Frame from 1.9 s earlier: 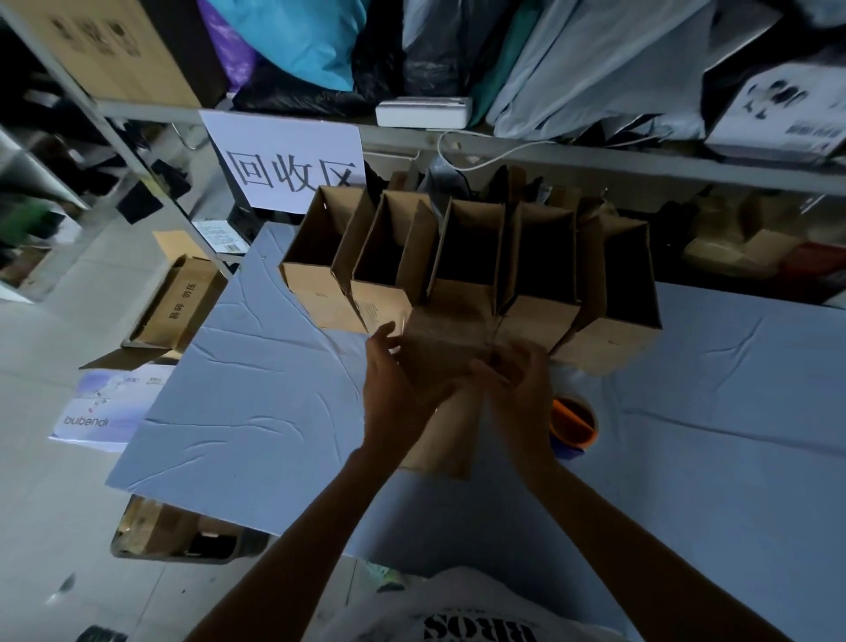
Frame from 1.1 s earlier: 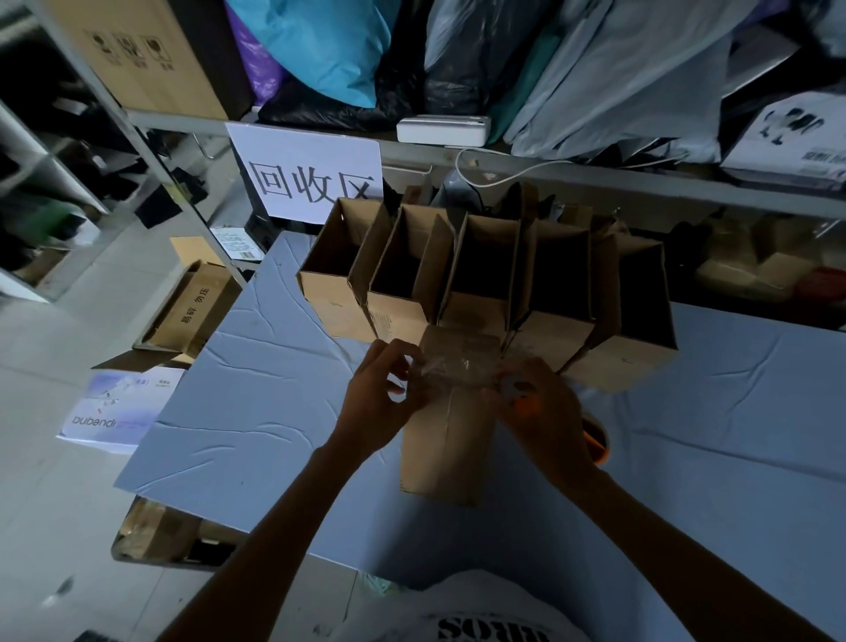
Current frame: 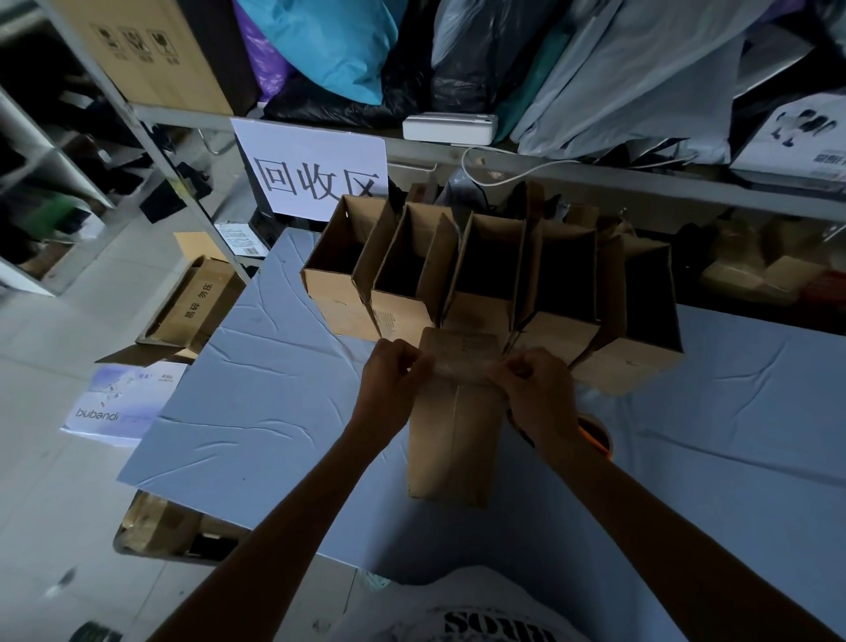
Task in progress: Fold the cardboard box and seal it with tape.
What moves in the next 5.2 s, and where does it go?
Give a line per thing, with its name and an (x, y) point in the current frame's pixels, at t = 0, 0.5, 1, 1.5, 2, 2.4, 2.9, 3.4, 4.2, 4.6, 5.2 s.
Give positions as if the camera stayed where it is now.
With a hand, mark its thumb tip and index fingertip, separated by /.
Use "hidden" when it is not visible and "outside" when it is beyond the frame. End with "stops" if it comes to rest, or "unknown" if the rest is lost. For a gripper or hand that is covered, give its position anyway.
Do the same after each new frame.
taped brown cardboard box: (455, 417) (457, 414) (456, 415) (461, 419) (475, 368) (456, 426) (439, 459) (441, 463) (429, 461) stops
orange and blue tape dispenser: (584, 436) (584, 436) (584, 436) (584, 436) (584, 436) (584, 436) (584, 436) (563, 424) (589, 438) (595, 440) (577, 461)
left hand: (431, 354)/(424, 364) (430, 342)/(421, 343) (420, 341)/(423, 355) (426, 334)/(443, 351) (436, 395)/(407, 336) (426, 375)/(391, 338) (450, 434)/(406, 385) (493, 461)/(424, 391) (509, 449)/(515, 415) (521, 424)/(529, 404) (488, 413)/(498, 417)
right hand: (486, 361)/(493, 368) (461, 349)/(485, 344) (465, 344)/(472, 342) (458, 385)/(482, 346) (550, 378)/(547, 372) (484, 389)/(504, 340) (480, 433)/(502, 409) (533, 455)/(576, 429) (558, 460)/(576, 425) (547, 451)/(569, 403) (535, 487)/(546, 407)

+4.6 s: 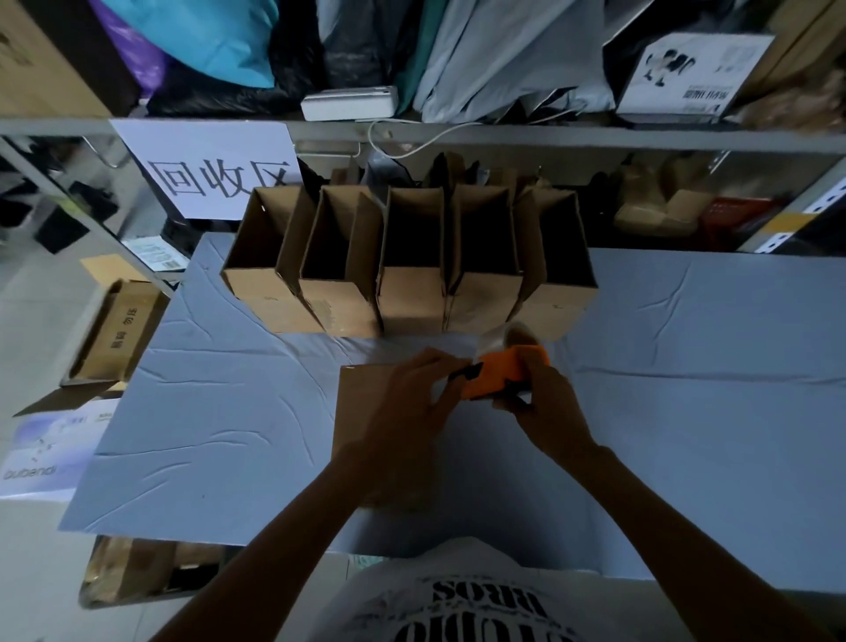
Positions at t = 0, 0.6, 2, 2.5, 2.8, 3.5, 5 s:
taped brown cardboard box: (386, 437) (386, 437) (386, 437) (386, 437) (386, 437) (388, 436) (372, 406)
orange and blue tape dispenser: (502, 368) (485, 387) (529, 350) (518, 341) (515, 342) (511, 345) (454, 346)
left hand: (459, 378)/(464, 358) (431, 375)/(440, 378) (409, 362)/(411, 358) (408, 358)/(408, 355) (407, 354)/(406, 351) (437, 387)/(376, 346) (432, 389)/(374, 328)
right hand: (492, 399)/(504, 352) (485, 434)/(485, 360) (527, 385)/(534, 348) (521, 378)/(526, 342) (519, 377)/(525, 343) (514, 379)/(519, 338) (446, 361)/(464, 330)

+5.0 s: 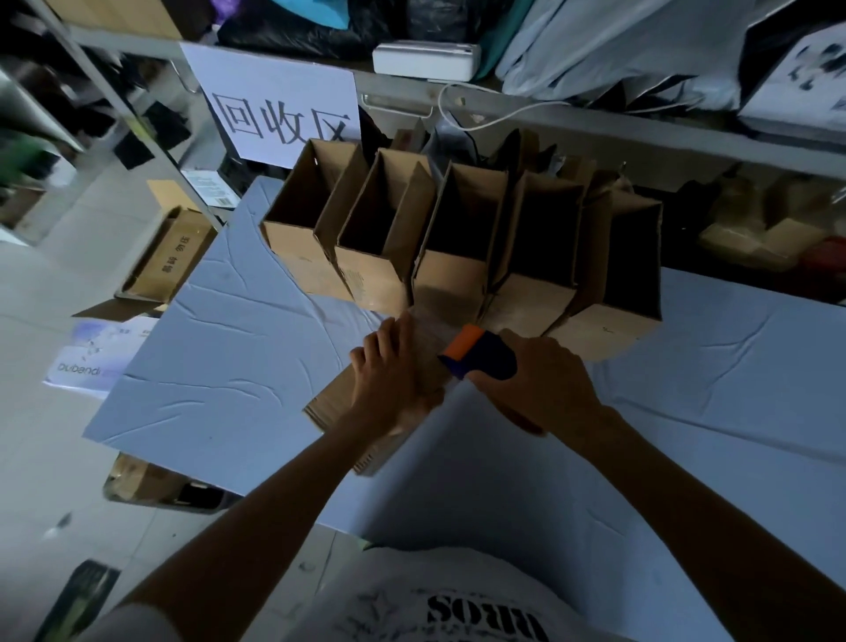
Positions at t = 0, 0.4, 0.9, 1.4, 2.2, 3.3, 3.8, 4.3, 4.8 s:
taped brown cardboard box: (383, 394) (384, 398) (381, 399) (386, 395) (418, 362) (421, 393) (423, 391) (428, 390) (419, 391)
orange and blue tape dispenser: (481, 356) (507, 396) (506, 363) (535, 390) (549, 396) stops
left hand: (449, 390)/(402, 313) (449, 396)/(406, 314) (449, 398)/(391, 315) (451, 392)/(393, 315) (392, 336)/(375, 309) (404, 331)/(402, 335) (404, 323)/(389, 335) (413, 323)/(399, 309) (386, 317)/(383, 301)
right hand: (469, 368)/(497, 337) (500, 409)/(524, 388) (493, 374)/(518, 340) (516, 403)/(515, 369) (473, 322)/(470, 325) (449, 344)/(462, 349) (455, 333)/(463, 337) (419, 321)/(446, 330) (471, 320)/(464, 321)

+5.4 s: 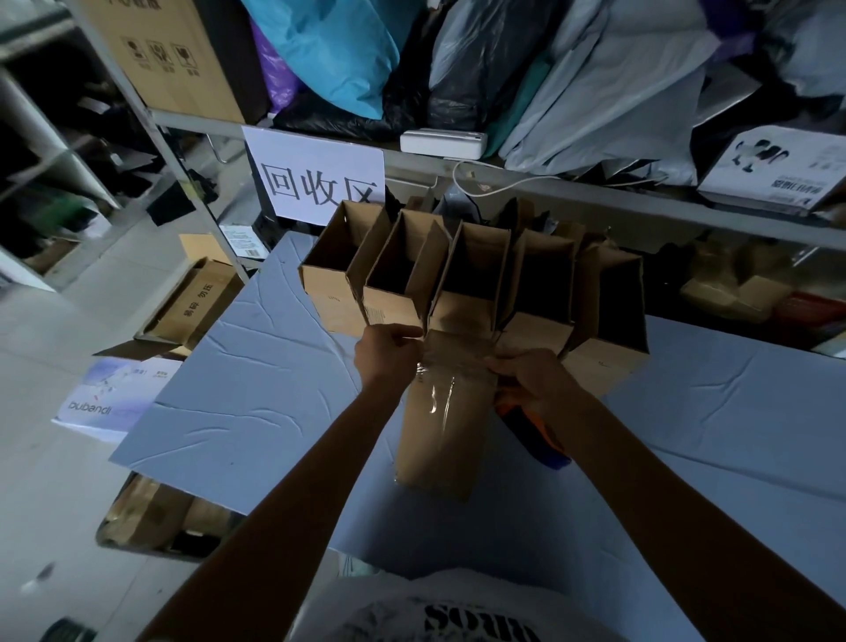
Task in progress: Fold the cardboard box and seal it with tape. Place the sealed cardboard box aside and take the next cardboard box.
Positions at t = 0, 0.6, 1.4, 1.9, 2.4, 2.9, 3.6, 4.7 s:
taped brown cardboard box: (446, 416) (446, 410) (648, 493) (747, 400) (706, 348) stops
brown cardboard box with flaps: (605, 319) (605, 319) (605, 319) (605, 319) (605, 319) (605, 319) (604, 318) (647, 403)
left hand: (412, 348)/(419, 330) (424, 425)/(411, 383) (655, 506)/(633, 433) (774, 412)/(735, 361) (723, 359)/(694, 322) (728, 361)/(683, 321) (612, 327)/(604, 311) (654, 389)/(616, 315)
right hand: (485, 367)/(481, 365) (471, 444)/(487, 402) (702, 519)/(733, 484) (804, 416)/(813, 394) (741, 362)/(760, 333) (740, 363)/(758, 332) (705, 369)/(694, 332) (765, 487)/(728, 469)

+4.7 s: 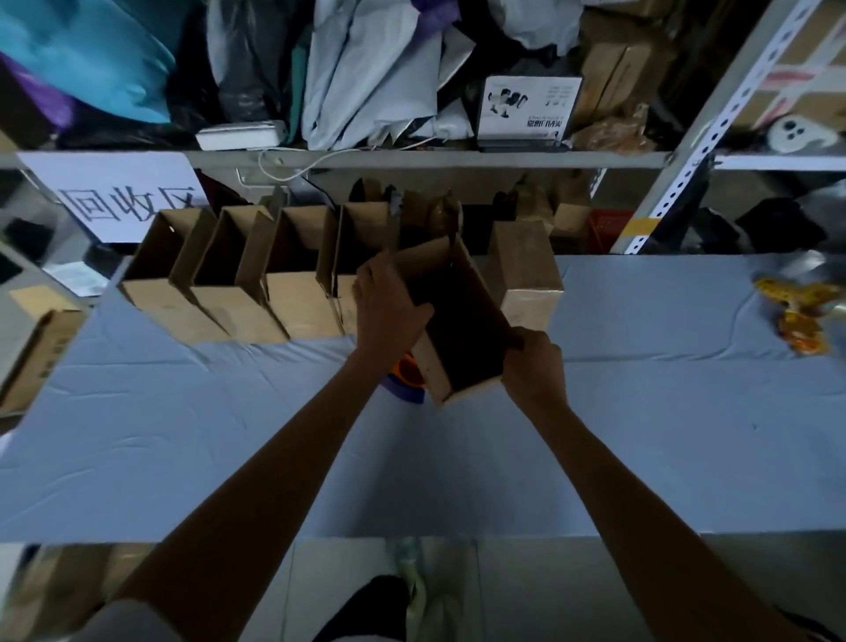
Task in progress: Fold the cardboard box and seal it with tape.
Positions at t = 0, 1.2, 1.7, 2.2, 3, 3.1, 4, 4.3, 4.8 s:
brown cardboard box with flaps: (452, 322) (292, 382) (291, 375) (286, 375) (283, 379) (280, 377) (287, 379) (285, 379) (275, 377)
left hand: (428, 305)/(387, 253) (223, 375)/(199, 356) (236, 376)/(215, 343) (234, 381)/(218, 346) (232, 383)/(227, 358) (233, 382)/(214, 341) (234, 353)/(220, 354) (240, 360)/(221, 358) (244, 353)/(226, 348)
right hand: (519, 355)/(499, 352) (340, 367)/(354, 348) (322, 375)/(342, 333) (326, 374)/(331, 345) (322, 373)/(338, 353) (321, 372)/(341, 337) (323, 345)/(343, 327) (323, 350)/(343, 334) (363, 345)/(366, 347)

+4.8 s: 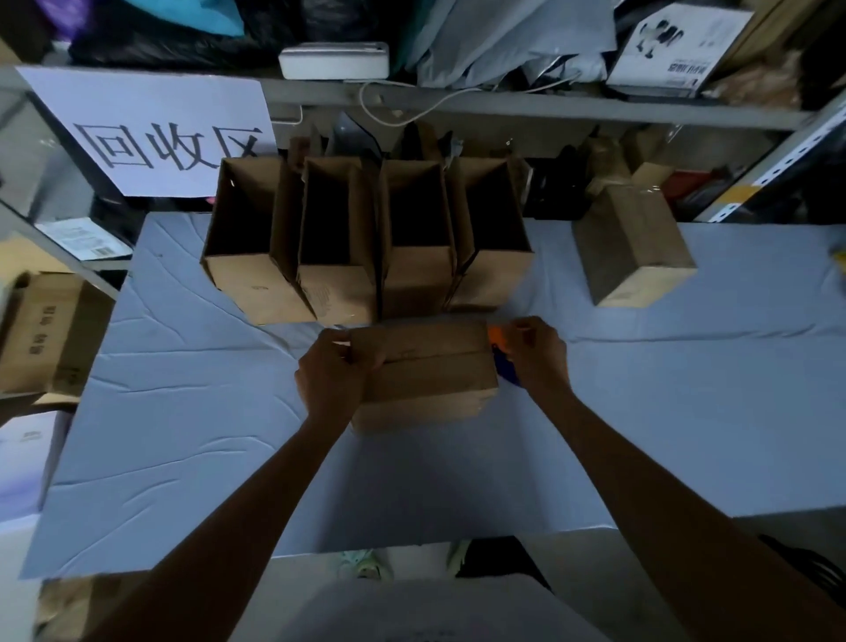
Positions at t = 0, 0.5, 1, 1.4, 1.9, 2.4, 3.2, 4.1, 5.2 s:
orange and blue tape dispenser: (513, 352) (523, 351) (525, 290) (454, 313) (436, 330) (430, 338) (418, 353) (408, 358) (411, 358)
brown cardboard box with flaps: (420, 373) (426, 373) (430, 375) (434, 381) (430, 389) stops
left hand: (380, 347)/(353, 340) (381, 359)/(355, 348) (381, 353)/(355, 343) (389, 354)/(365, 344) (378, 335)/(392, 348) (374, 344)/(375, 353) (335, 365)/(336, 383) (340, 381)/(350, 382) (359, 369)/(354, 365)
right hand: (509, 333)/(508, 335) (509, 375)/(521, 353) (527, 311)/(537, 290) (462, 347)/(457, 300) (445, 361)/(436, 309) (434, 371)/(430, 316) (418, 380)/(423, 327) (411, 384)/(415, 328) (403, 386)/(399, 329)

